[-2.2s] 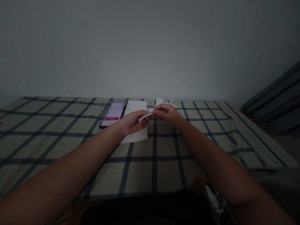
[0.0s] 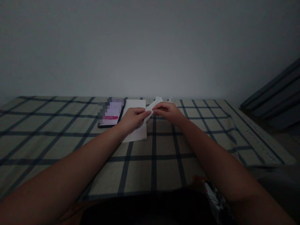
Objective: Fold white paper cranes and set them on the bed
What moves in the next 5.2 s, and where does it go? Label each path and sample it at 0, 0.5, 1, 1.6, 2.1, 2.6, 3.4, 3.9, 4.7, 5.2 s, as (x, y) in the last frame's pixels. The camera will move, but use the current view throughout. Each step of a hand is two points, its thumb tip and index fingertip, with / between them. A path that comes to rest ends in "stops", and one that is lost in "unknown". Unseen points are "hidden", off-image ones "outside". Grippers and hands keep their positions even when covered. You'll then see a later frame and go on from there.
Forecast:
left hand: (152, 112)/(145, 118) (153, 114)/(148, 120) (151, 111)/(146, 117) (153, 113)/(150, 117) (153, 113)/(148, 118) (152, 112)/(149, 116) (151, 111)/(148, 115) (151, 110)/(148, 114) (151, 109)/(148, 112) (152, 111)/(150, 112)
right hand: (153, 112)/(153, 112) (153, 113)/(153, 112) (154, 109)/(154, 104) (153, 111)/(154, 113) (153, 110)/(154, 113) (152, 111)/(153, 114) (151, 113)/(153, 116) stops

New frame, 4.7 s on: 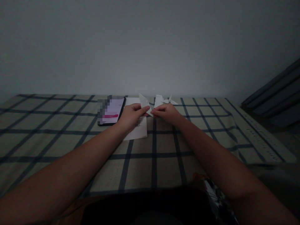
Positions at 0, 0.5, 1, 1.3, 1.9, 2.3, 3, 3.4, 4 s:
partly folded white paper crane: (146, 105) (145, 105) (144, 104) (145, 105) (149, 111) (151, 114) (150, 108) (149, 112) (149, 110)
left hand: (152, 107)/(148, 110) (152, 109)/(150, 110) (151, 108)/(149, 109) (150, 106)/(147, 109) (154, 113)/(148, 118) (155, 116)/(152, 119) (153, 109)/(151, 112) (152, 110)/(147, 114) (152, 109)/(148, 110)
right hand: (151, 112)/(152, 116) (151, 112)/(152, 115) (151, 113)/(151, 116) (151, 113)/(152, 116) (152, 111)/(154, 113) (154, 110)/(156, 115) (151, 109)/(154, 111) (151, 111)/(153, 110) (149, 117)/(151, 113)

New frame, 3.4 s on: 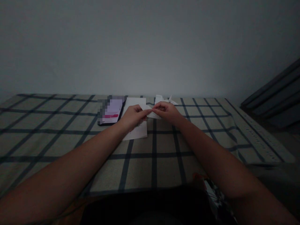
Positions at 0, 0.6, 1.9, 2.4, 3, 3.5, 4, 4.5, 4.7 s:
partly folded white paper crane: (150, 112) (149, 110) (147, 109) (148, 108) (147, 107) (148, 104) (152, 106) stops
left hand: (152, 110)/(147, 114) (152, 109)/(148, 110) (151, 109)/(149, 109) (153, 112)/(151, 109) (152, 109)/(149, 108) (152, 108)/(148, 106) (152, 108)/(150, 102) (152, 107)/(150, 109) (152, 107)/(150, 110)
right hand: (151, 111)/(153, 110) (149, 117)/(151, 113) (151, 112)/(152, 112) (153, 109)/(155, 111) stops

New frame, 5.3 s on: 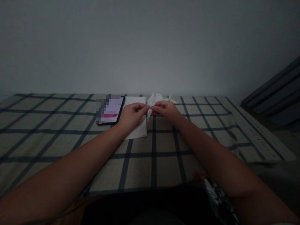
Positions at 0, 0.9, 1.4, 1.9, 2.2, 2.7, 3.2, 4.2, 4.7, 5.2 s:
partly folded white paper crane: (150, 105) (151, 105) (151, 105) (150, 105) (152, 106) (151, 106) (151, 107) (154, 104) (154, 103) (156, 100)
left hand: (150, 107)/(149, 108) (152, 108)/(149, 109) (152, 109)/(148, 111) (152, 108)/(148, 110) (152, 108)/(149, 109) (151, 108)/(149, 108) (151, 108)/(149, 109) (155, 111)/(153, 114) stops
right hand: (150, 108)/(152, 110) (151, 107)/(153, 111) (151, 107)/(154, 112) (151, 107)/(152, 110) (151, 107)/(154, 110) (151, 109)/(154, 113) (151, 110)/(155, 114) (152, 106)/(157, 111) (152, 104)/(157, 110) (154, 102)/(158, 108)

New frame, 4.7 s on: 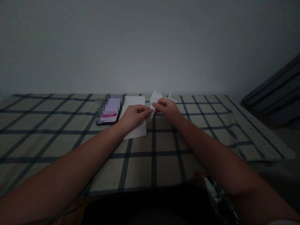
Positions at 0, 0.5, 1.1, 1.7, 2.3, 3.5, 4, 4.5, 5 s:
left hand: (155, 110)/(151, 115) (155, 112)/(153, 115) (155, 112)/(152, 118) (155, 112)/(153, 117) (155, 112)/(154, 117) (153, 110)/(151, 113) (151, 107)/(147, 108) (149, 103)/(147, 108) (151, 106)/(147, 106)

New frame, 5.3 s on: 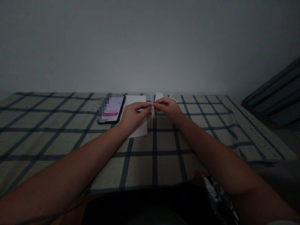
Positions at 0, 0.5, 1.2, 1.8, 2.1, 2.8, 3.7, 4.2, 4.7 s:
left hand: (152, 109)/(152, 106) (152, 109)/(151, 108) (149, 107)/(151, 103) (153, 105)/(151, 107) (151, 107)/(149, 107) (152, 108)/(147, 100) (150, 107)/(144, 98) (152, 109)/(147, 101) (152, 104)/(149, 101)
right hand: (152, 105)/(154, 105) (153, 105)/(154, 107) (153, 109)/(151, 105) (152, 107)/(154, 106) (151, 107)/(154, 108) (151, 109)/(154, 101) (152, 108)/(154, 101) (150, 110)/(152, 104) (156, 101)/(153, 99)

